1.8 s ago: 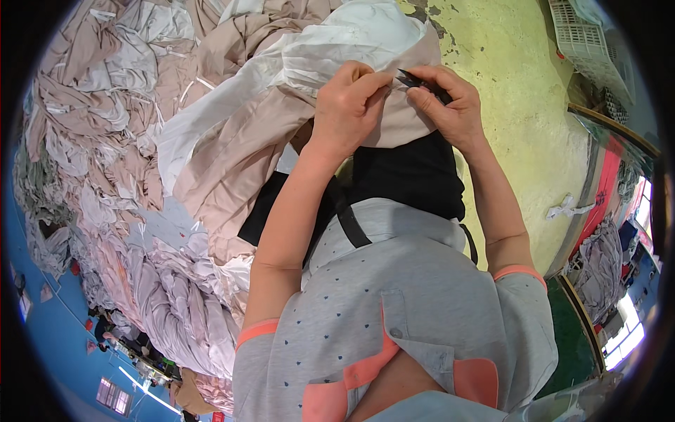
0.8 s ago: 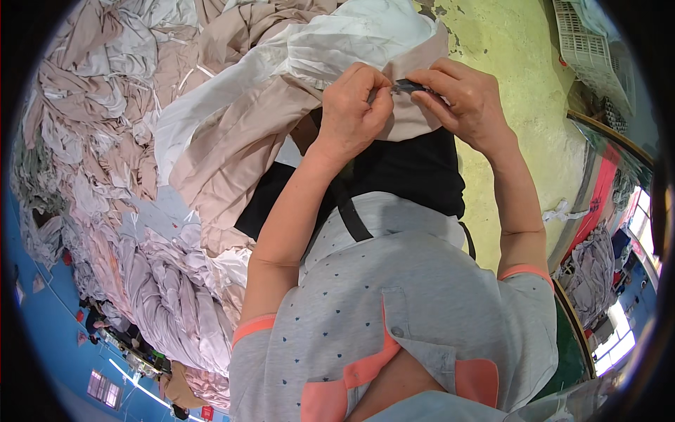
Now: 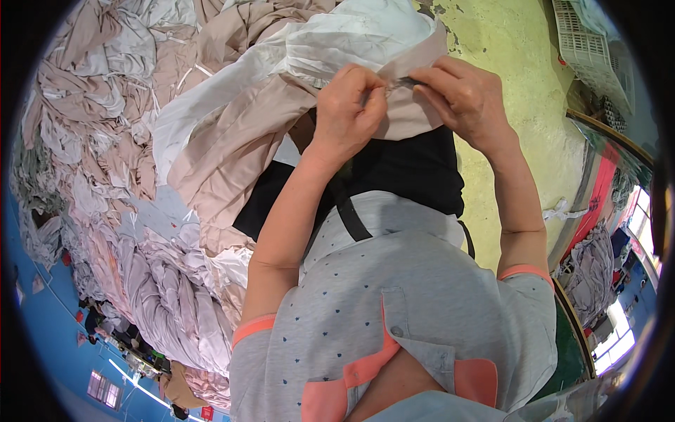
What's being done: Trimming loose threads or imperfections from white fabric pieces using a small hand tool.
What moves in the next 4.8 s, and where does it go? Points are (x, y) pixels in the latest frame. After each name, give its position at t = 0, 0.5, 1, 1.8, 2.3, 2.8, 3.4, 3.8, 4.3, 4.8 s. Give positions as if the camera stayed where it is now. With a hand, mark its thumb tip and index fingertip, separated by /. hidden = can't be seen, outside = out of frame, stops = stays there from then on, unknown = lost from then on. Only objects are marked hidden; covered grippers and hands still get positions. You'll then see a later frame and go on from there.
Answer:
black thread snips: (410, 81) (431, 84) (438, 71) (430, 73) (429, 73) (428, 74) (428, 76) (427, 82) (425, 82) (416, 97)
left hand: (376, 92)/(375, 89) (331, 137)/(330, 129) (366, 97)/(362, 90) (391, 81)/(383, 82) (399, 84)/(388, 80) (399, 87)/(388, 86) (381, 80)/(379, 88) (385, 79)/(382, 76) (390, 90)/(382, 90) (380, 92)/(377, 95)
right hand: (424, 88)/(419, 76) (432, 92)/(432, 74) (428, 81)/(431, 65) (419, 80)/(423, 66) (418, 82)/(422, 67) (419, 84)/(423, 69) (418, 86)/(424, 72) (417, 93)/(423, 77) (415, 94)/(423, 77) (413, 107)/(414, 87)

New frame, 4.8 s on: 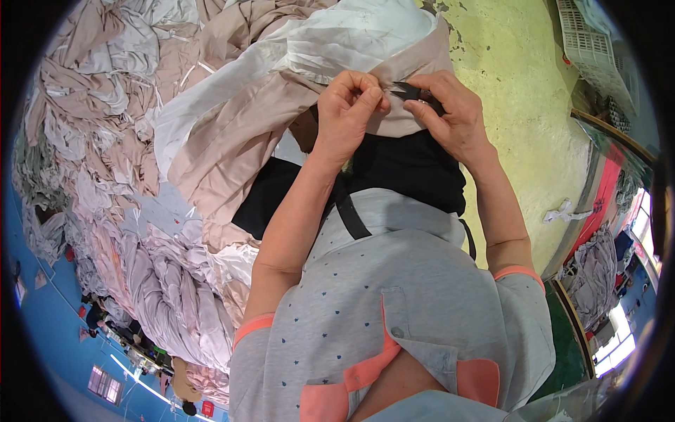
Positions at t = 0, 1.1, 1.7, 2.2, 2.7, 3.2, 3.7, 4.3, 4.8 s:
black thread snips: (415, 94) (428, 75) (429, 73) (428, 72) (427, 72) (427, 73) (427, 73) (426, 74) (412, 93)
left hand: (378, 88)/(374, 92) (377, 91)/(375, 77) (403, 76)/(398, 69) (408, 77)/(398, 71) (403, 86)/(391, 82) (406, 76)/(397, 75) (396, 82)/(389, 82) (364, 77)/(357, 82) (375, 85)/(375, 83)
right hand: (412, 103)/(413, 84) (423, 87)/(422, 72) (424, 81)/(422, 68) (424, 81)/(422, 68) (424, 83)/(422, 69) (422, 85)/(421, 70) (423, 84)/(422, 71) (421, 85)/(422, 70) (410, 101)/(414, 81)

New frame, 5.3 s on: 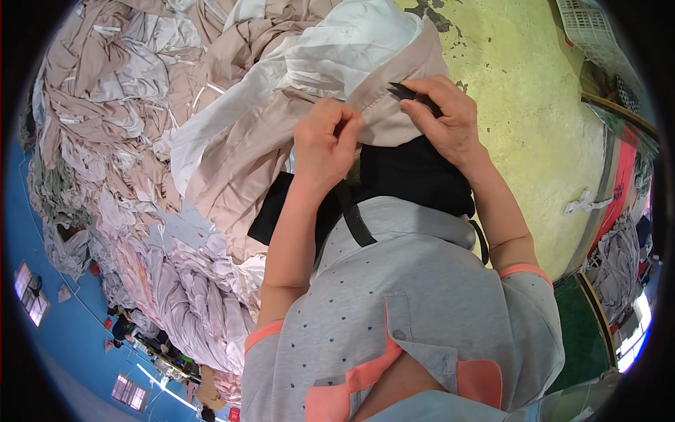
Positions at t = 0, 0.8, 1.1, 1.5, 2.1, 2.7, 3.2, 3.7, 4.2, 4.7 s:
black thread snips: (410, 96) (421, 58) (436, 47) (398, 70) (373, 76) (419, 47) (472, 61) (435, 51) (432, 54) (431, 62)
beige and white fabric piece: (304, 93) (296, 94) (291, 97) (284, 100) (290, 98) (283, 99) (285, 94) (289, 83) (287, 87) (286, 89)
left hand: (352, 119)/(349, 119) (361, 114)/(355, 103) (337, 114)/(337, 119) (349, 120)/(345, 120) (354, 120)/(354, 118) (318, 125)/(318, 121) (277, 121)/(272, 122) (391, 78)/(384, 62) (372, 73)/(367, 76) (369, 74)/(360, 72)
right hand: (406, 105)/(407, 86) (403, 72)/(403, 43) (408, 67)/(408, 37) (378, 96)/(387, 52) (378, 97)/(370, 64) (408, 54)/(410, 26) (445, 75)/(453, 69) (413, 50)/(411, 41) (412, 51)/(411, 44) (411, 58)/(412, 45)

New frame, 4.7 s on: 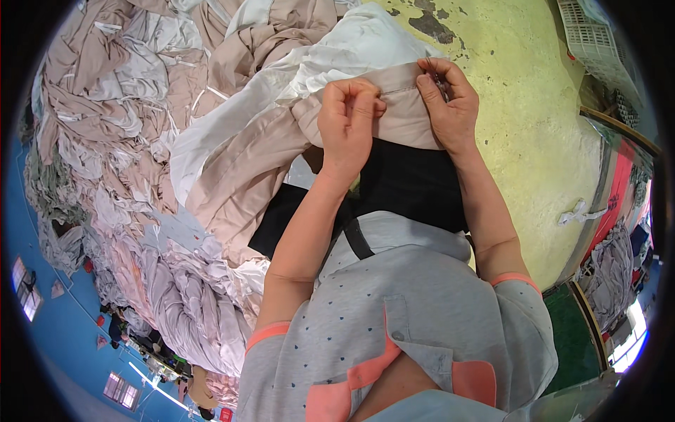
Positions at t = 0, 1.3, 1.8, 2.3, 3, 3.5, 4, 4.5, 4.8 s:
black thread snips: (438, 82) (413, 101) (386, 107) (381, 106) (415, 96) (420, 90) stops
left hand: (377, 93)/(368, 91) (363, 88)/(361, 93) (354, 95)/(350, 98) (361, 101)/(354, 103) (346, 151)/(338, 150) (381, 105)/(378, 95) (374, 101)/(374, 97) (381, 105)/(379, 98) (379, 102)/(380, 97)
right hand: (419, 77)/(420, 64) (402, 109)/(402, 82) (391, 114)/(383, 93) (387, 113)/(381, 96) (402, 107)/(400, 84) (407, 98)/(407, 76) (409, 95)/(411, 72) stops

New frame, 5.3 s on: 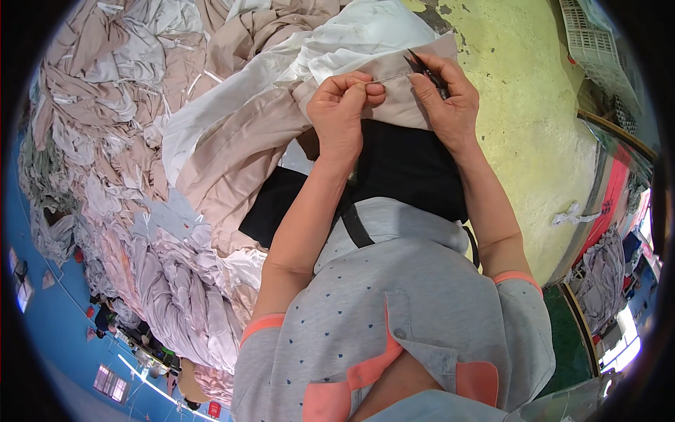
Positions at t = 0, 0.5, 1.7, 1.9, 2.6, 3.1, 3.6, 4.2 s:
black thread snips: (427, 72) (427, 72) (427, 71) (428, 71) (428, 71) (429, 72) (426, 74) (401, 99)
left hand: (360, 84)/(363, 81) (354, 84)/(351, 86) (384, 86)/(383, 78) (386, 85)/(387, 77) (367, 85)/(367, 81) (378, 91)/(373, 80) (388, 94)/(378, 95) (387, 97)/(378, 98)
right hand: (413, 78)/(415, 57) (413, 77)/(416, 57) (414, 77)/(417, 57) (415, 76)/(418, 56) (412, 78)/(419, 59) (416, 76)/(418, 57) (415, 79)/(418, 58) (408, 108)/(404, 88)

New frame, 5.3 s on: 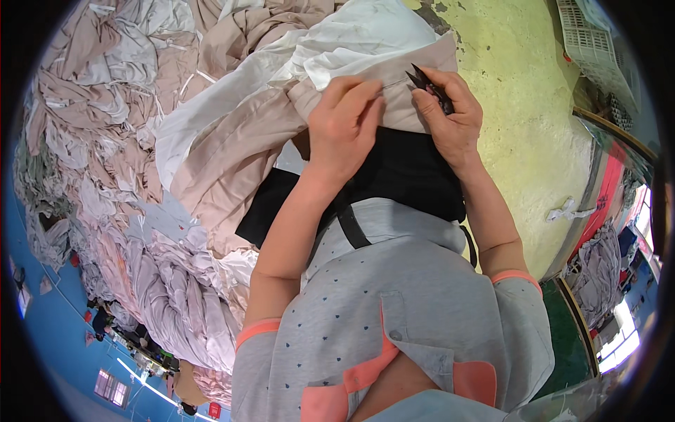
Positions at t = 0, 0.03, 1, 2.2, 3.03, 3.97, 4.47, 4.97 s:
black thread snips: (428, 88) (429, 87) (428, 84) hidden (393, 96) (386, 93) (409, 86) (418, 86)
left hand: (378, 102)/(375, 93) (382, 99)/(380, 88) (360, 83)/(362, 82) (383, 88)/(385, 80) (369, 92)/(368, 88) (370, 97)/(370, 93) (349, 127)/(347, 121) (350, 119)/(346, 110)

